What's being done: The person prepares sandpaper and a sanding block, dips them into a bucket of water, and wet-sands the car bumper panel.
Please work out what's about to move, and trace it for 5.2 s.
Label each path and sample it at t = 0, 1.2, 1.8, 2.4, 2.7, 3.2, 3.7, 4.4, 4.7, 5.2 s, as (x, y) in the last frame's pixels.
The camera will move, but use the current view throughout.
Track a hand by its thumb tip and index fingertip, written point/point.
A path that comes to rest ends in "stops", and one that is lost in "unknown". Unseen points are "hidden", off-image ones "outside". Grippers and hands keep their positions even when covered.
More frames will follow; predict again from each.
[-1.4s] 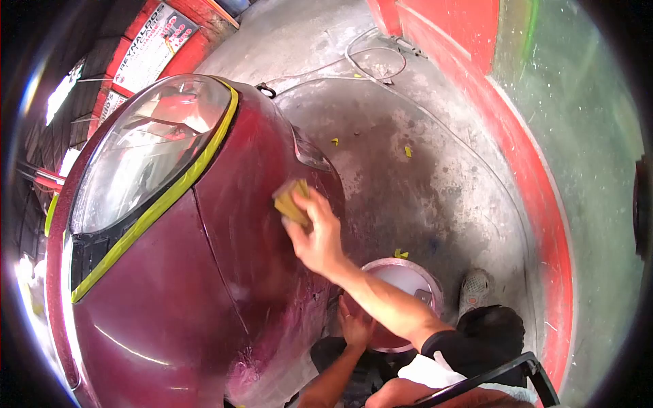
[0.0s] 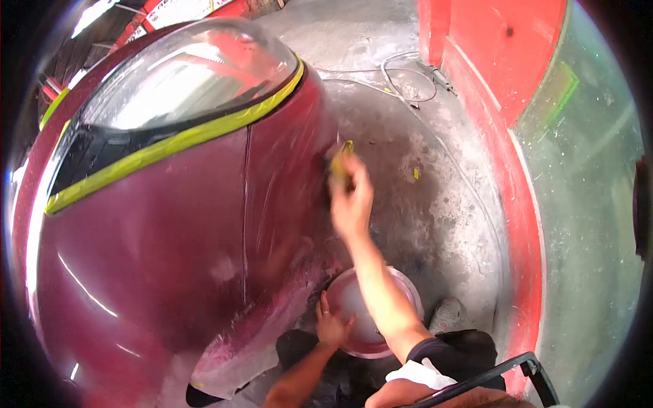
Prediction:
sanding block wrapped in sandpaper: (340, 166) (337, 174) (325, 191) (332, 181) (326, 181) (346, 151) (340, 162) (347, 149) (350, 142) (427, 185)
left hand: (354, 314)/(342, 305) (352, 313)/(339, 302) (352, 314)/(339, 304) (352, 312)/(340, 302) (353, 311)/(340, 300) (355, 313)/(342, 302) (354, 315)/(342, 306) (354, 315)/(342, 302) (354, 317)/(342, 300) (347, 196)/(336, 160)
right hand: (335, 173)/(342, 155) (332, 183)/(339, 163) (323, 202)/(332, 181) (327, 191)/(337, 171) (320, 195)/(327, 173) (339, 157)/(347, 140) (333, 169)/(342, 151) (340, 155)/(348, 138) (347, 146)/(356, 132) (434, 178)/(441, 169)

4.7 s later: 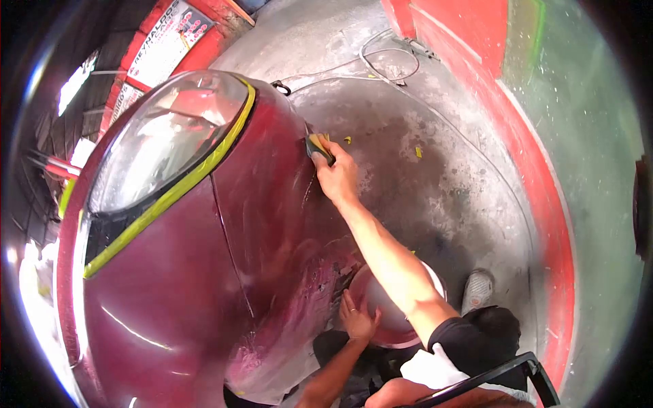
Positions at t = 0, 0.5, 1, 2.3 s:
sanding block wrapped in sandpaper: (319, 148) (401, 169) (411, 168) (324, 183)
left hand: (379, 310)/(365, 295) (328, 200)/(306, 171) (388, 250)/(379, 233) (385, 314)/(374, 304)
right hand: (316, 153)/(323, 137) (405, 160)/(414, 148) (410, 163)/(423, 146) (322, 195)/(326, 171)

